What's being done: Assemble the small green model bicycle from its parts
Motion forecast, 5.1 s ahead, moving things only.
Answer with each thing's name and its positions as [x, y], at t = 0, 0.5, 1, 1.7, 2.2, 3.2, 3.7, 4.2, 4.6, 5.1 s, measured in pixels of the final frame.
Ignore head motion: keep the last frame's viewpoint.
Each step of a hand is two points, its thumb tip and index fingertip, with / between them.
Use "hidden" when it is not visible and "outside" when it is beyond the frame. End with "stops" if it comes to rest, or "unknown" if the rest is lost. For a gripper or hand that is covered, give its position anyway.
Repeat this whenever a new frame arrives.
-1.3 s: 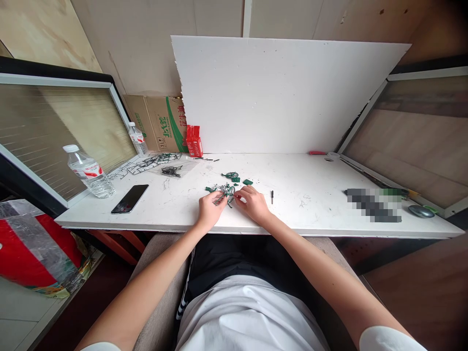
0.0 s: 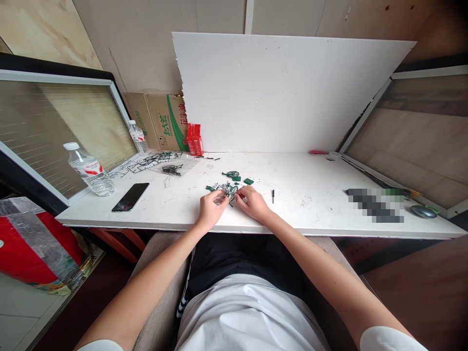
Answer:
green model bicycle frame with wheel: [229, 193] [229, 193] [228, 193] [229, 193] [229, 193] [228, 190] [228, 190] [228, 190] [224, 189] [210, 184]
left hand: [230, 197]/[229, 194] [231, 197]/[229, 195] [230, 196]/[229, 195] [231, 195]/[228, 194] [229, 194]/[226, 193] [225, 188]/[216, 195] [225, 193]/[227, 189] [227, 189]/[230, 193] [222, 187]/[224, 186] [208, 182]/[209, 180]
right hand: [236, 196]/[237, 200] [237, 197]/[238, 198] [236, 196]/[238, 200] [240, 189]/[240, 196] [237, 191]/[236, 181] [238, 196]/[236, 197] [237, 196]/[233, 197] [237, 199]/[231, 201] [242, 198]/[231, 189] [239, 203]/[232, 186]

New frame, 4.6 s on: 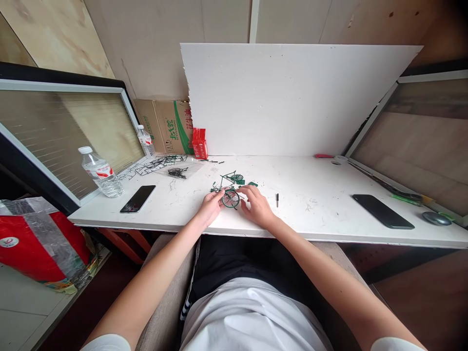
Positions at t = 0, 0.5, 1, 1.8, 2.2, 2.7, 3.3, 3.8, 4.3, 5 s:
green model bicycle frame with wheel: [229, 192] [215, 188] [216, 188] [207, 183] [208, 184] [209, 185] [210, 185] [216, 188] [221, 191] [219, 191]
left hand: [227, 190]/[229, 189] [212, 185]/[214, 184] [213, 186]/[215, 184] [201, 184]/[202, 182] [202, 184]/[204, 181] [203, 185]/[205, 181] [205, 185]/[207, 182] [213, 185]/[214, 183] [219, 188]/[220, 186] [216, 188]/[218, 186]
right hand: [246, 201]/[235, 193] [243, 206]/[236, 189] [233, 209]/[234, 190] [239, 201]/[236, 192] [230, 191]/[225, 188] [226, 188]/[226, 189] [226, 185]/[225, 187] [236, 184]/[237, 191] [233, 195]/[235, 199] [236, 192]/[238, 197]

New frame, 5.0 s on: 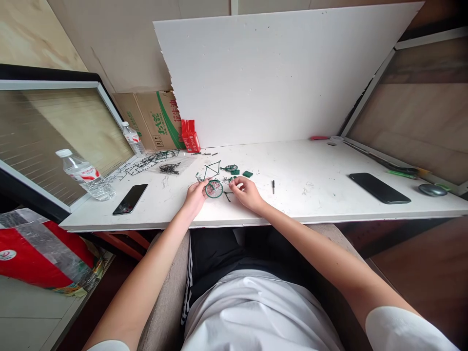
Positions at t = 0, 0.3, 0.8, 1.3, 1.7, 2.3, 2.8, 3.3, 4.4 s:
green model bicycle frame with wheel: [213, 183] [213, 183] [214, 184] [216, 184] [217, 185] [219, 185] [220, 186] [222, 187] [223, 188]
left hand: [209, 181]/[212, 179] [209, 181]/[211, 179] [210, 180]/[212, 179] [215, 182]/[215, 179] [216, 183]/[216, 180] [217, 184]/[217, 180] [219, 185]/[219, 181] [223, 187]/[222, 183] [225, 191]/[223, 183]
right hand: [230, 183]/[233, 188] [230, 183]/[233, 188] [230, 182]/[232, 187] [228, 185]/[231, 191] [228, 185]/[231, 191] [228, 187]/[233, 194] [227, 191]/[232, 196] [225, 191]/[234, 201] [226, 191]/[235, 199]

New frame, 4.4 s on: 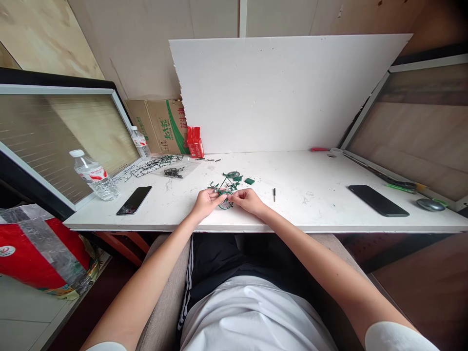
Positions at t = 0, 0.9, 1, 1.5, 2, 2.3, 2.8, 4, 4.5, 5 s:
right hand: [228, 196]/[237, 205] [227, 196]/[237, 206] [228, 195]/[237, 205] [229, 195]/[237, 201] [228, 195]/[236, 201] [228, 194]/[235, 201] [228, 195]/[236, 203] [228, 195]/[235, 202] [228, 194]/[233, 191] [246, 186]/[242, 186]

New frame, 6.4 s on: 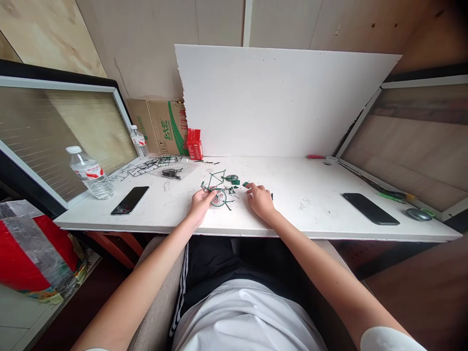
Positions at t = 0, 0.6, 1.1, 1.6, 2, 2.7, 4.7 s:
right hand: [252, 195]/[245, 188] [253, 195]/[251, 194] [261, 195]/[255, 192] [258, 195]/[255, 199] [255, 195]/[256, 200] unknown

